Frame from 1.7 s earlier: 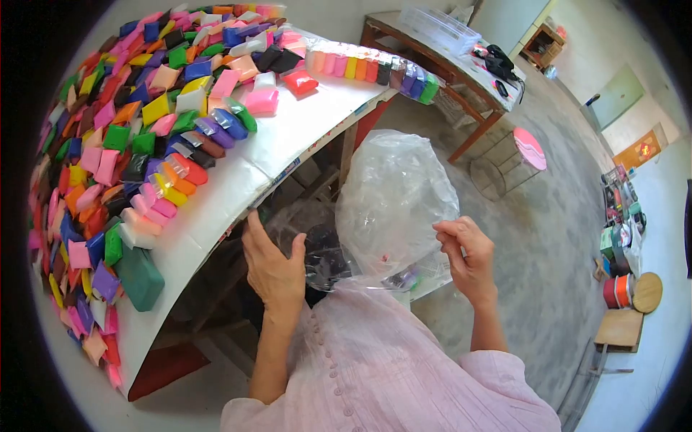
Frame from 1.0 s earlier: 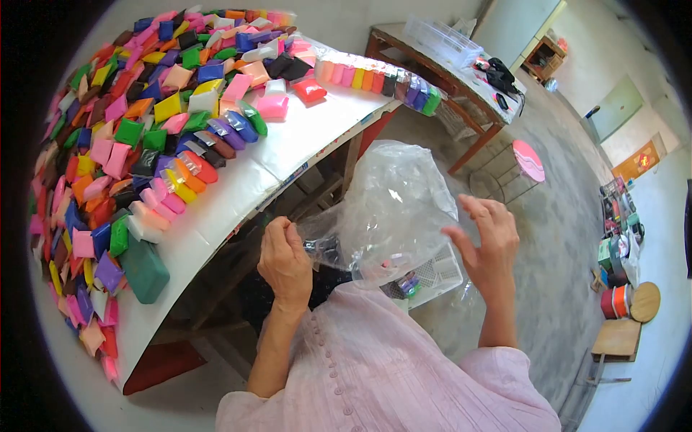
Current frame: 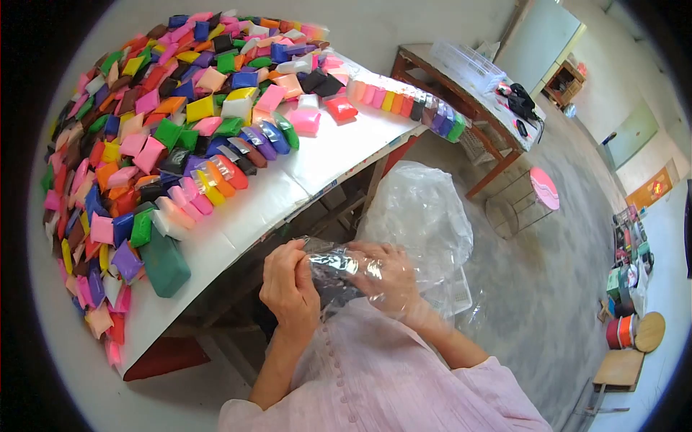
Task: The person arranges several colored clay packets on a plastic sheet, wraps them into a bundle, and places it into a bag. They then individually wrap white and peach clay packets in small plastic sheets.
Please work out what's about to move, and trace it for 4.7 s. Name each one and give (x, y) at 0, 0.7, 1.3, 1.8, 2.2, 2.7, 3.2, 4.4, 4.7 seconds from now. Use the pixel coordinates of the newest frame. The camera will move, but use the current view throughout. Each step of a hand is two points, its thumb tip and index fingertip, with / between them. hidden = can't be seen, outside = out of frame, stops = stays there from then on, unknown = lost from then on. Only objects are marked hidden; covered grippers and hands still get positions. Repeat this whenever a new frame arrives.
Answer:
clear plastic sleeve bag: (362, 275) (317, 208) (296, 212) (297, 207) (297, 199) (299, 202) (298, 187) (281, 201) (285, 201)
blue and green clay packet pair: (280, 134) (280, 134) (280, 134) (280, 134) (280, 134) (280, 134) (280, 134) (278, 133) (346, 82)
left hand: (301, 255)/(300, 252) (260, 223)/(248, 211) (243, 227)/(219, 225) (293, 222)/(279, 206) (291, 219)/(244, 206) (322, 219)/(294, 183) (333, 189)/(309, 162) (331, 175)/(317, 157) (339, 176)/(321, 157)
right hand: (356, 274)/(351, 256) (318, 197)/(309, 178) (293, 207)/(292, 181) (289, 209)/(283, 180) (317, 176)/(328, 158) (315, 176)/(326, 160) (358, 197)/(347, 180) (278, 138)/(281, 112) (345, 89)/(366, 61)

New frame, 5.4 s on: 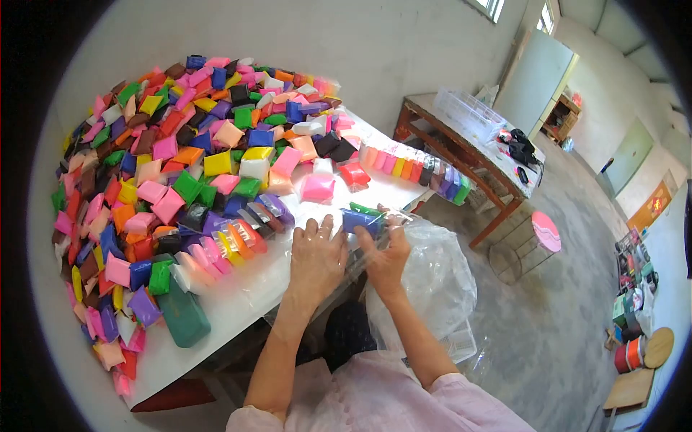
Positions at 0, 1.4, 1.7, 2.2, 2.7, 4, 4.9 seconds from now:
blue and green clay packet pair: (363, 220) (354, 198) (333, 203) (341, 202) stops
purple and brown clay packet pair: (272, 213) (272, 213) (272, 213) (279, 207) (385, 223) (348, 221) (339, 208)
left hand: (343, 245)/(342, 229) (354, 229)/(352, 219) (355, 232)/(355, 216) (353, 235)/(352, 220) (352, 237)/(355, 217) (327, 240)/(327, 228) (344, 231)/(328, 216)
right hand: (359, 230)/(379, 209) (394, 238)/(401, 231) (328, 186)/(332, 169) (274, 214)/(287, 196) (385, 237)/(385, 192) (344, 228)/(359, 211) (379, 202)/(389, 189)

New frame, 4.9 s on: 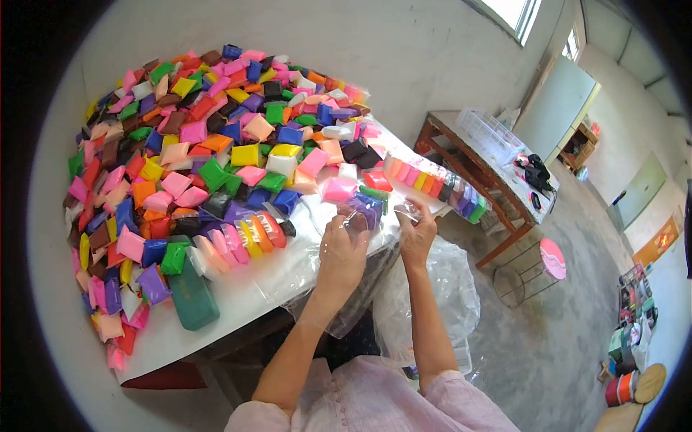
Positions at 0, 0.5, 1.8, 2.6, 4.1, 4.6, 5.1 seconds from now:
clear plastic sleeve bag: (337, 257) (334, 245) (316, 259) (325, 248) (323, 245) (305, 254) (300, 262)
red and black clay packet pair: (277, 227) (277, 227) (287, 202) (366, 236) (348, 223) stops
left hand: (365, 235)/(351, 220) (367, 235)/(354, 222) (373, 247)/(361, 220) (351, 241)/(354, 218) (355, 241)/(330, 220) (357, 252)/(341, 229) (356, 252)/(328, 221)
right hand: (400, 212)/(411, 201) (419, 233)/(422, 229) (290, 211)/(305, 193) (370, 246)/(371, 232) (373, 265)/(382, 251) (239, 238)/(268, 221) (249, 239)/(263, 227)

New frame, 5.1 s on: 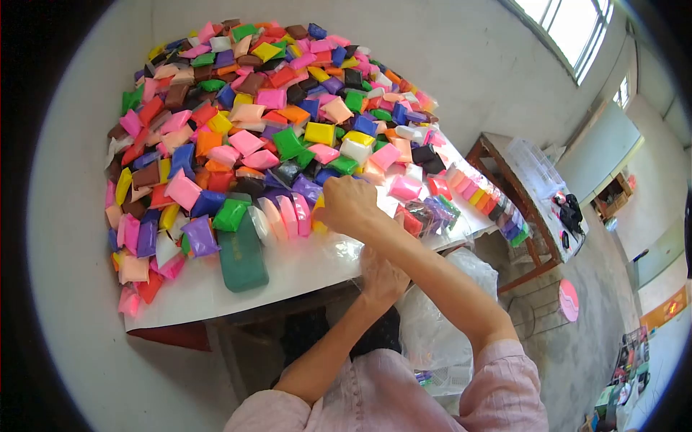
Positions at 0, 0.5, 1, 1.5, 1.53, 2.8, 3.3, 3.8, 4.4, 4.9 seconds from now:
clear plastic sleeve bag: (362, 246) (379, 239) (380, 238) (382, 238) (382, 238) (386, 233) (388, 228) (389, 229) (344, 241) (386, 232)
yellow and orange clay packet pair: (321, 216) (467, 264) (412, 246) (408, 234) (408, 234) (400, 230) (398, 224) stops
left hand: (418, 248)/(400, 214) (401, 243)/(396, 212) (402, 241)/(394, 213) (411, 240)/(388, 210) (412, 240)/(386, 210) (382, 240)/(380, 234) (389, 234)/(376, 221) (384, 238)/(377, 222) (398, 243)/(392, 228) (400, 248)/(386, 229)
right hand: (317, 214)/(332, 205) (464, 271)/(478, 247) (421, 247)/(428, 231) (414, 236)/(431, 223) (414, 236)/(431, 224) (401, 244)/(415, 225) (403, 250)/(422, 228) (405, 240)/(411, 239) (357, 218)/(369, 214) (295, 215)/(307, 207)

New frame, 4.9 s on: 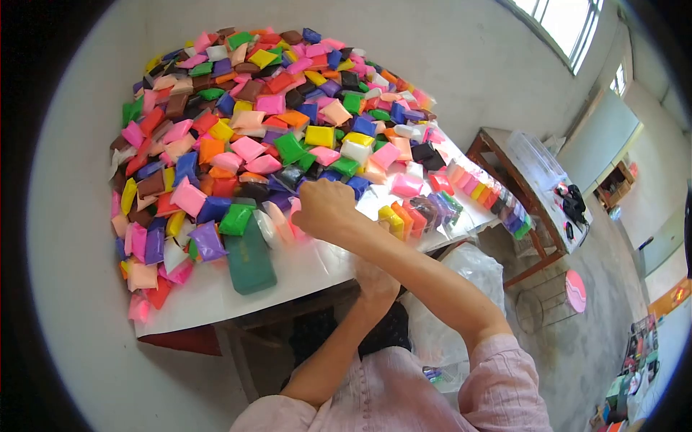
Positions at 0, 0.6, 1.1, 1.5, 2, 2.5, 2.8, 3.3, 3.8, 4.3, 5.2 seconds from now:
pink clay packet pair: (297, 216) (448, 286) (405, 236) (390, 231) (379, 228) (374, 220) stops
white and peach clay packet pair: (272, 225) (272, 225) (272, 225) (272, 225) (272, 225) (272, 225) (272, 225) (272, 225) (272, 225) (274, 229) (399, 256)
left hand: (403, 244)/(389, 226) (386, 246)/(385, 221) (383, 241)/(386, 218) (374, 245)/(365, 212) (370, 247)/(364, 234) (381, 243)/(364, 222) (385, 245)/(370, 224) (382, 245)/(370, 221) (386, 240)/(378, 233) (390, 252)/(366, 223) (375, 265)/(369, 233)
right hand: (299, 217)/(310, 208) (451, 296)/(454, 265) (410, 245)/(411, 230) (391, 237)/(398, 228) (379, 243)/(402, 225) (384, 250)/(394, 230) (388, 255)/(397, 237) (407, 277)/(410, 267) (266, 220)/(289, 207) (271, 234)/(280, 219) (405, 260)/(404, 249)

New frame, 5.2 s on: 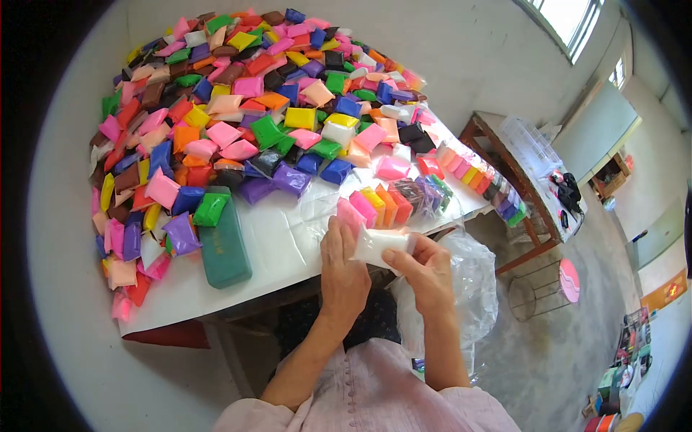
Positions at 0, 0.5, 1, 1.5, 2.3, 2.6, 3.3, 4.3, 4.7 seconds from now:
clear plastic sleeve bag: (371, 216) (374, 215) (374, 215) (373, 212) (375, 214) (378, 211) (383, 216) (385, 205) (380, 207)
white and peach clay packet pair: (381, 246) (354, 229) (341, 223) (338, 220) (334, 207) stops
left hand: (356, 256)/(348, 221) (357, 267)/(345, 248) (357, 272)/(344, 247) (333, 244)/(317, 221) (331, 256)/(332, 247) (317, 251)/(309, 240) (427, 274)/(441, 246) (424, 267)/(447, 239) (344, 255)/(303, 232)
right hand: (386, 251)/(386, 239) (351, 243)/(368, 227) (339, 240)/(355, 225) (337, 239)/(360, 221) (332, 235)/(345, 222) (347, 254)/(357, 240) (446, 249)/(474, 241) (445, 227)/(471, 201) (433, 219)/(467, 189)

